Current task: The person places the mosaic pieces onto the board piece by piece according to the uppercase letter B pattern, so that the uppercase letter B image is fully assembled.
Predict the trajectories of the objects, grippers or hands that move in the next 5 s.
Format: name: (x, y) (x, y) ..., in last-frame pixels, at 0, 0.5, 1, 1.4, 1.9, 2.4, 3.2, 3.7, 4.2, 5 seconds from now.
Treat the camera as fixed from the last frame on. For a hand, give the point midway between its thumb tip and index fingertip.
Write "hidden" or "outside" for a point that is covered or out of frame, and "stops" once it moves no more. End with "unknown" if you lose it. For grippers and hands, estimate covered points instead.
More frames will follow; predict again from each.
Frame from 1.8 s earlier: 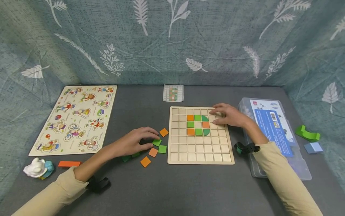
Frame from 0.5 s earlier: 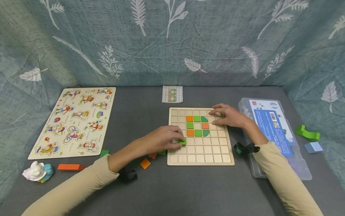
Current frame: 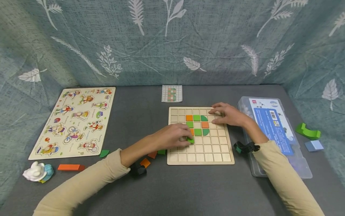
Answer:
dark green quarter-circle tile: (104, 153) (104, 153) (104, 153) (104, 153) (104, 153) (104, 153) (104, 153) (105, 154) (106, 153) (202, 138)
left hand: (183, 142) (184, 142) (185, 142) (183, 142) (183, 143) (137, 143) (100, 155) (101, 156) (103, 154) (195, 140)

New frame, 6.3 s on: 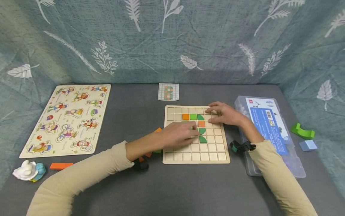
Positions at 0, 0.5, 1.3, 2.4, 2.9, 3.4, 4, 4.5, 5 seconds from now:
salmon orange square tile: (148, 154) (148, 154) (148, 153) (160, 145) (195, 140) stops
left hand: (187, 137) (139, 144) (145, 154) (157, 146) (188, 141) (189, 141) (160, 146) (134, 161) (135, 163)

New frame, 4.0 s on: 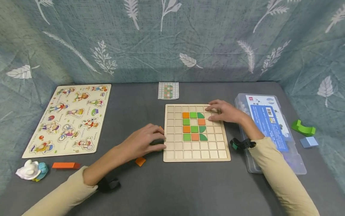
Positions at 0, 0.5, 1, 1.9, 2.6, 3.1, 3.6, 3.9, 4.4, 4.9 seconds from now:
orange square tile: (140, 161) (140, 161) (140, 162) (167, 151) (190, 144) (189, 145) stops
left hand: (160, 144) (134, 160) (135, 162) (160, 152) (182, 146) (182, 145) (180, 149) (168, 148) (122, 151) (120, 154)

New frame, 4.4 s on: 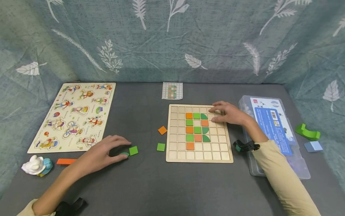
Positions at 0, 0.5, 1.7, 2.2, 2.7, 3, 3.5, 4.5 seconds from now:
dark green quarter-circle tile: (125, 154) (125, 154) (123, 156) (141, 153) (205, 155) (205, 155) (207, 155) hidden
left hand: (126, 149) (124, 153) (121, 157) (140, 153) (198, 155) (199, 154) (202, 158) (199, 158)

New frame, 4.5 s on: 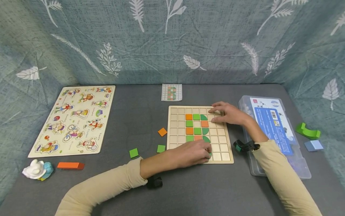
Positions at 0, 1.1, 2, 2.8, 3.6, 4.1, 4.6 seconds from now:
light green square tile: (134, 153) (134, 153) (134, 151) (192, 156) stops
left hand: (199, 159) (131, 149) (131, 152) (182, 158) (184, 158) (155, 128) (157, 133)

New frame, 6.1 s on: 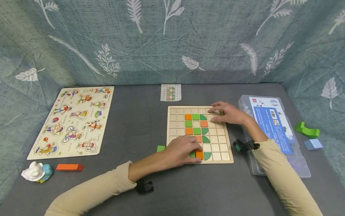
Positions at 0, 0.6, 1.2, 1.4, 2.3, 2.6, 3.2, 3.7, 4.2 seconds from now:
light green square tile: (161, 148) (161, 148) (161, 148) (161, 148) (160, 150) (170, 143) (207, 147) stops
left hand: (194, 156) (193, 157) (155, 148) (153, 149) (155, 149) (166, 143) (199, 147) (201, 147) unknown

